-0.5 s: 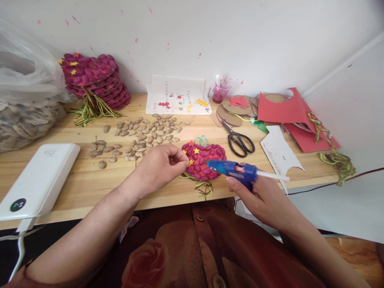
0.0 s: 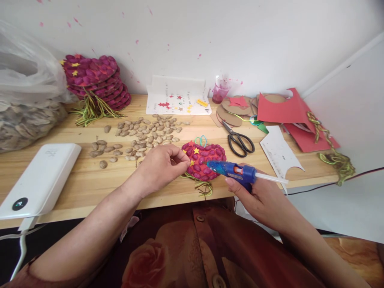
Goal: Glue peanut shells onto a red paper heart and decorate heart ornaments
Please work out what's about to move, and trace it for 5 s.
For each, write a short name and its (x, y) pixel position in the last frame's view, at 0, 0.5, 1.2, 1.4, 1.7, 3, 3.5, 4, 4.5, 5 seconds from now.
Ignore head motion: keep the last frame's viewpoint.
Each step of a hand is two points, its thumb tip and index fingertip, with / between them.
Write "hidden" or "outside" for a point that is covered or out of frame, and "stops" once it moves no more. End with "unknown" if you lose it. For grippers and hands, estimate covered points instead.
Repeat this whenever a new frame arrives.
blue hot glue gun: (238, 172) (242, 169) (242, 158) stops
small yellow star: (193, 162) (194, 161) (203, 161) (203, 161) (202, 162) hidden (203, 160) stops
left hand: (186, 165)/(187, 166) (190, 163)/(190, 167) (197, 162)/(199, 166) (196, 162)/(197, 165) (196, 160)/(195, 165) (194, 170)/(203, 164) (188, 169)/(200, 160) (194, 171)/(202, 162) (172, 161)/(188, 149) (180, 164)/(177, 146)
right hand: (227, 179)/(234, 189) (230, 175)/(233, 188) (240, 154)/(229, 163) stops

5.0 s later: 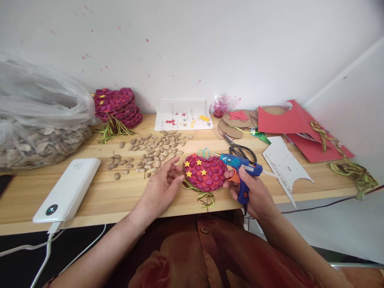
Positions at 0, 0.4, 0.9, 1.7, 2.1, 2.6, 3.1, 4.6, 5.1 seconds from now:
magenta heart ornament with yellow stars: (205, 172) (208, 172) (212, 170) (130, 93) (101, 86) (105, 91) (110, 94) (111, 95) (108, 98)
small yellow star: (203, 172) (207, 172) (212, 170) (121, 91) (88, 83) (93, 88) (99, 91) hidden (99, 95)
left hand: (183, 175)/(181, 158) (192, 179)/(190, 159) (205, 178)/(196, 152) (110, 101)/(110, 90) (82, 95)/(72, 86) (91, 96)/(87, 88) (95, 99)/(90, 93) (119, 105)/(78, 82) (166, 122)/(161, 121)
right hand: (238, 166)/(231, 174) (243, 165)/(235, 168) (241, 166)/(234, 169) (244, 168)/(238, 171) stops

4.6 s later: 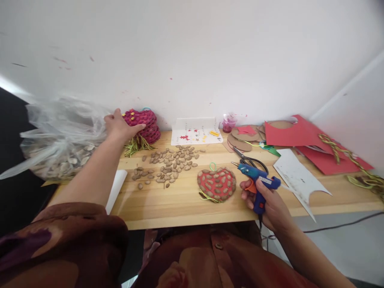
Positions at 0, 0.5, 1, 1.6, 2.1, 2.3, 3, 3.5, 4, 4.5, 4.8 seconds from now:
blue hot glue gun: (260, 179) (261, 180) (264, 182) (271, 194) (339, 190) (369, 189) (306, 174) (304, 176) stops
left hand: (145, 126)/(117, 110) (187, 139)/(182, 138) (210, 203)/(209, 203) (209, 203)/(206, 204) (209, 205)/(206, 206) (209, 205)/(206, 206) (209, 205)/(206, 206) (209, 205)/(205, 203) (206, 200)/(207, 193) (208, 202)/(208, 185) (207, 201)/(209, 186)
right hand: (255, 180)/(248, 186) (258, 180)/(249, 183) (259, 180)/(249, 187) (277, 181)/(256, 187) (333, 176)/(320, 185) (359, 176)/(350, 185) (315, 185)/(307, 168) (311, 186)/(305, 173) (331, 204)/(337, 182) (244, 190)/(242, 171) (229, 179)/(231, 164)

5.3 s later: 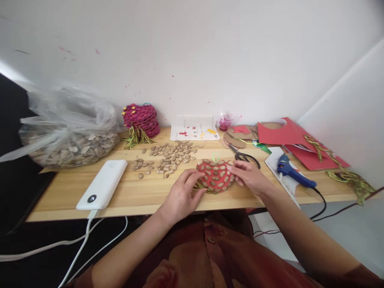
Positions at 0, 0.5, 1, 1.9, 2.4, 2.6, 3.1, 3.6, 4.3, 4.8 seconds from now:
red heart with unpainted peanut shells: (215, 175) (224, 165) (233, 157) (228, 162) (228, 162) (228, 162) (228, 162) (228, 162) (229, 138) (199, 127)
pile of loose peanut shells: (169, 156) (169, 156) (169, 156) (172, 155) (171, 155) (172, 155) (172, 155) (173, 152) (160, 156) (160, 156)
left hand: (204, 188)/(205, 175) (152, 185)/(155, 186) (131, 186)/(128, 179) (151, 166)/(146, 154) (149, 164)/(142, 150) (149, 164)/(142, 151) (159, 165)/(160, 159) (171, 167)/(173, 165) (202, 139)/(196, 143) (185, 130)/(194, 138)

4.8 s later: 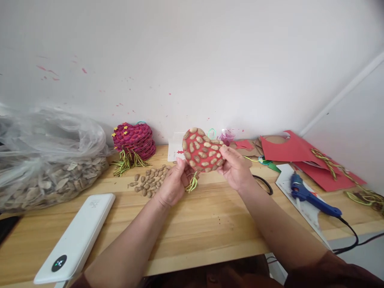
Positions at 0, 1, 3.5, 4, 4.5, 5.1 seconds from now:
red heart with unpainted peanut shells: (202, 151) (193, 207) (247, 207) (254, 231) (255, 234) (255, 239)
pile of loose peanut shells: (151, 181) (151, 181) (151, 181) (168, 180) (164, 182) (160, 182)
right hand: (220, 147)/(220, 154) (215, 190)/(204, 183) unknown

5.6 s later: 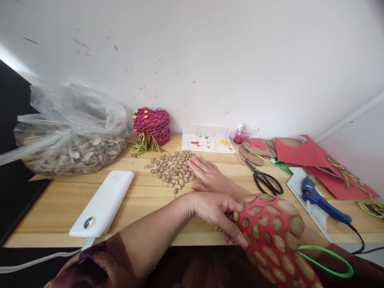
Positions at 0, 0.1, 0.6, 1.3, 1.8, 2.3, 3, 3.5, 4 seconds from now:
red heart with unpainted peanut shells: (274, 238) (272, 237) (271, 234) (271, 232) (269, 229) (269, 229) (269, 227) (268, 220) (234, 156)
left hand: (243, 252)/(248, 245) (240, 253)/(247, 243) (238, 251)/(247, 241) (241, 250)/(246, 240) (238, 253)/(247, 238) (240, 252)/(244, 238) (237, 252)/(247, 236) (249, 231)/(246, 226) (237, 170)/(230, 173)
right hand: (190, 189)/(187, 162) (187, 186)/(185, 160) (188, 185)/(187, 161) (193, 158)/(191, 153) (189, 158)/(190, 155) (190, 160)/(190, 157) (194, 159)/(192, 156) (200, 155)/(200, 156) (242, 138)/(230, 143)

